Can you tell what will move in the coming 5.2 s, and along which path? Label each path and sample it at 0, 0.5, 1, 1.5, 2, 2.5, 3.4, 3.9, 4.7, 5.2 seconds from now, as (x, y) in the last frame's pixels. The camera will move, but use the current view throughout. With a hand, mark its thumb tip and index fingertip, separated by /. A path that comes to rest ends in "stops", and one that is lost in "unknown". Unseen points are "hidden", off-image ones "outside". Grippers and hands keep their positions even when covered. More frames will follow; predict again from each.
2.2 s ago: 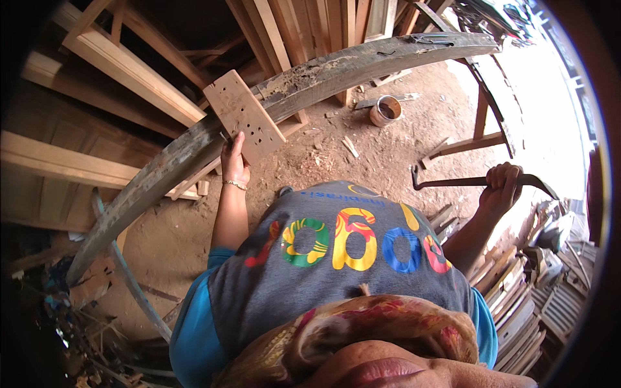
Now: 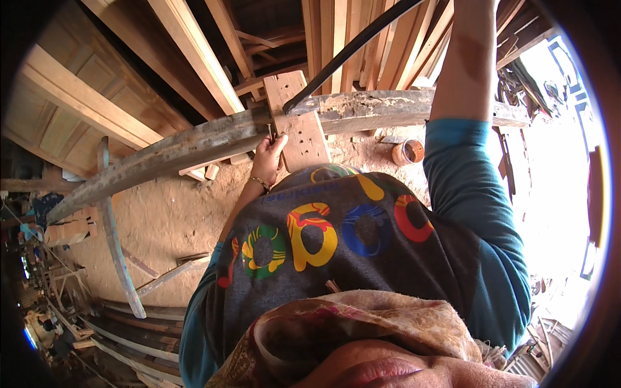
wooden block with holes: (296, 121) (293, 121) (296, 120) (302, 112) (426, 215) (426, 208) (431, 157) (447, 174) (513, 219) (512, 208)
dark metal crowbar: (364, 37) (336, 32) (301, 30) (486, 239) (407, 320) (403, 287) (432, 195) (437, 201) (439, 197) (439, 197)
rusty nail: (271, 133) (274, 142) (274, 137) (268, 141) (400, 192) hidden hidden hidden (468, 147) (452, 158)
left hand: (284, 136)/(282, 141) (295, 143)/(291, 137) (292, 140)/(288, 134) (284, 147)/(286, 134) (403, 212)/(406, 210) (416, 204)/(412, 206) (431, 157)/(426, 162) (448, 173)/(443, 176) (472, 150)/(466, 159) (454, 164)/(454, 169)

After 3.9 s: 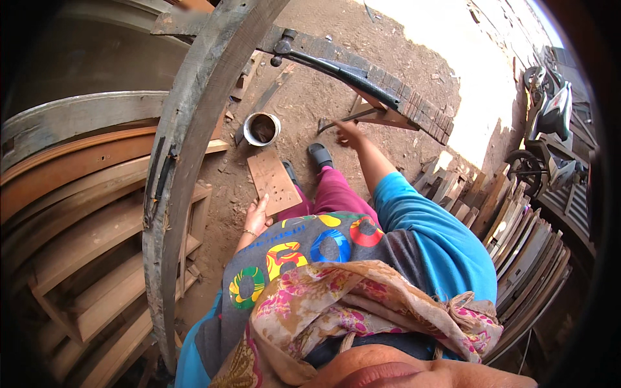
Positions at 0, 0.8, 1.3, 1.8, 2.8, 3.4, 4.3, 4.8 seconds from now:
wooden block with holes: (274, 181) (439, 124) (423, 108) (431, 126) (431, 126) (431, 126) hidden hidden
black metal clamp tool: (159, 175) (159, 175) (159, 175) (159, 175) (165, 196) (168, 260) (148, 304) (135, 285)
rusty nail: hidden (240, 164) (247, 186) hidden hidden hidden hidden hidden
left hand: (265, 193)/(266, 198) (246, 164)/(258, 172) (256, 186)/(263, 188) (238, 158)/(241, 175) (197, 286)/(191, 263) (194, 274)/(184, 264) (167, 309)/(146, 302) (172, 307)/(149, 301)
right hand: (333, 121)/(336, 127) (447, 107)/(446, 108) (426, 97)/(430, 93) (429, 91)/(436, 75) (192, 198)/(185, 188) (189, 294)/(179, 273) (147, 328)/(133, 301) (127, 294)/(112, 265)

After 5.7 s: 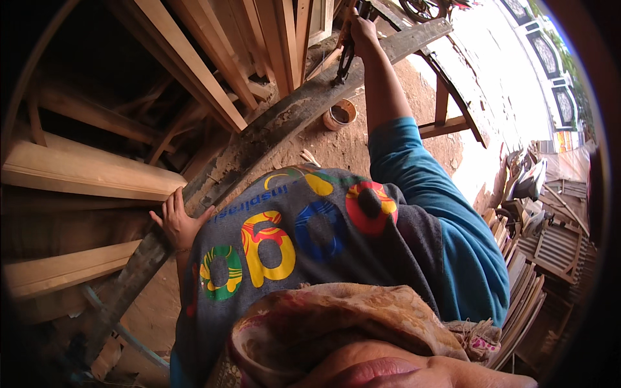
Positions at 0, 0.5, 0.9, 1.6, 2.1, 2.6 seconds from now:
black metal clamp tool: (350, 48) (363, 48) (363, 49) (366, 56) (368, 60) (377, 64)
long weathered wooden beam: (252, 147) (252, 147) (252, 147) (255, 155) (251, 155) (265, 162)
right hand: (351, 10)/(346, 26) (373, 24)/(374, 12) (374, 28)/(371, 14) unknown

